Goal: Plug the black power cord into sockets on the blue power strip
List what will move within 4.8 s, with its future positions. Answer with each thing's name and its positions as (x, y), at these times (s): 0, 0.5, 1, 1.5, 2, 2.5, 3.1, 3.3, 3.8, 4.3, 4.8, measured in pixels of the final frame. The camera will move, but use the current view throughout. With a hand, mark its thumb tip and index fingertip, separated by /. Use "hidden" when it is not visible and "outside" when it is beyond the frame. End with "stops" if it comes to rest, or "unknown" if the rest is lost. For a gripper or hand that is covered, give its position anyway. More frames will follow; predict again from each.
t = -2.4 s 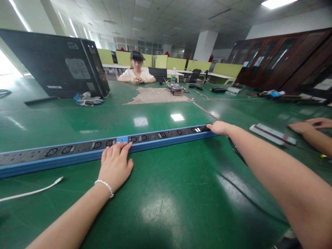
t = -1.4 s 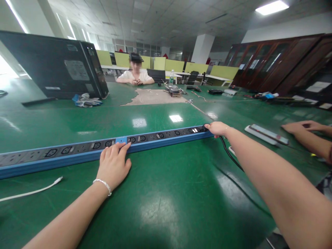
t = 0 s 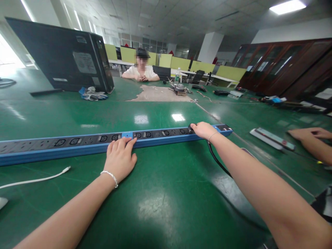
black power cord with plug: (218, 162) (218, 162) (216, 163) (216, 160) (214, 166) (212, 173) (225, 168) (219, 176) (197, 185) (191, 183) (187, 184)

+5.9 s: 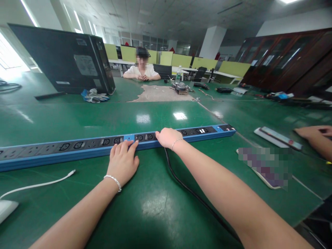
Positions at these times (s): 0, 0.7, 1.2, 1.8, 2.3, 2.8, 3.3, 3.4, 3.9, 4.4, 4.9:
black power cord with plug: (183, 185) (178, 181) (181, 183) (183, 186) (183, 185) (181, 184) (185, 177) (189, 170) (123, 199) (137, 195) (141, 200)
left hand: (135, 155)/(137, 142) (151, 141)/(148, 136) (162, 133)/(162, 137) (162, 134)/(161, 136) (162, 134)/(160, 135) (162, 133)/(158, 134) (163, 125)/(159, 125) (165, 115)/(160, 115) (112, 139)/(106, 138) (125, 136)/(121, 137) (132, 134)/(125, 135)
right hand: (156, 132)/(160, 138) (174, 136)/(171, 132) stops

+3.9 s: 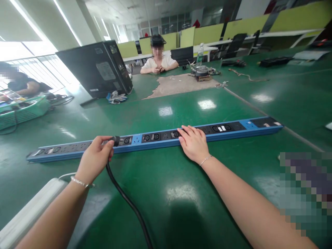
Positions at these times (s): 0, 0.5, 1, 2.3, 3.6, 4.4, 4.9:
black power cord with plug: (124, 196) (139, 194) (142, 199) (142, 195) (140, 189) (114, 196) (114, 197)
left hand: (117, 142)/(116, 140) (131, 138)/(130, 137) (137, 136)/(133, 135) (138, 138)/(134, 137) (129, 129)/(125, 129) (105, 139)/(102, 139) (108, 141)/(105, 141)

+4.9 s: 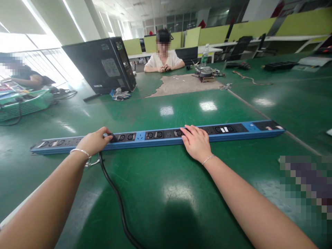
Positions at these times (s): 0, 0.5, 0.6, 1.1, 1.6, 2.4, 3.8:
black power cord with plug: (116, 191) (116, 191) (116, 192) (115, 190) (116, 190) (117, 191) (92, 183)
left hand: (112, 136)/(109, 136) (113, 137)/(109, 137) (113, 136)/(109, 136) (113, 137)/(110, 137) (113, 137)/(110, 136) (112, 137)/(109, 137) (69, 107)/(64, 103)

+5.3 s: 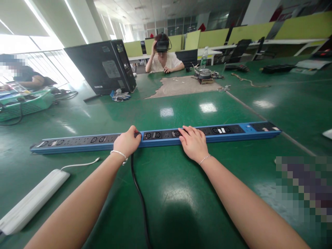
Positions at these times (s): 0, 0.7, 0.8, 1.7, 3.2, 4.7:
black power cord with plug: (139, 192) (138, 190) (137, 191) (137, 187) (164, 188) (168, 188)
left hand: (140, 134)/(136, 134) (140, 134)/(137, 134) (140, 134)/(137, 134) (136, 127)/(132, 127) (167, 130)/(166, 129) (160, 137)/(159, 130)

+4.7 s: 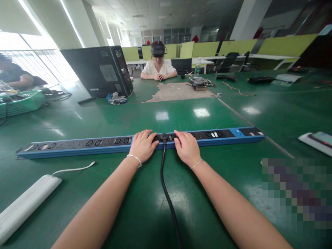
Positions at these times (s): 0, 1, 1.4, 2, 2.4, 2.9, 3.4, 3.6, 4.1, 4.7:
black power cord with plug: (165, 191) (171, 191) (171, 191) (176, 198) (172, 193) (216, 192) (232, 193) (231, 193) (227, 194) (227, 196)
left hand: (158, 141)/(157, 134) (156, 146)/(154, 135) (156, 151)/(157, 136) (156, 150)/(158, 136) stops
right hand: (175, 139)/(174, 132) (163, 141)/(164, 133) (163, 141)/(165, 132) (162, 142)/(164, 132) (164, 141)/(163, 132) (202, 132)/(202, 123) (209, 132)/(206, 128) (207, 134)/(206, 129) (202, 136)/(203, 129) (202, 137)/(203, 128)

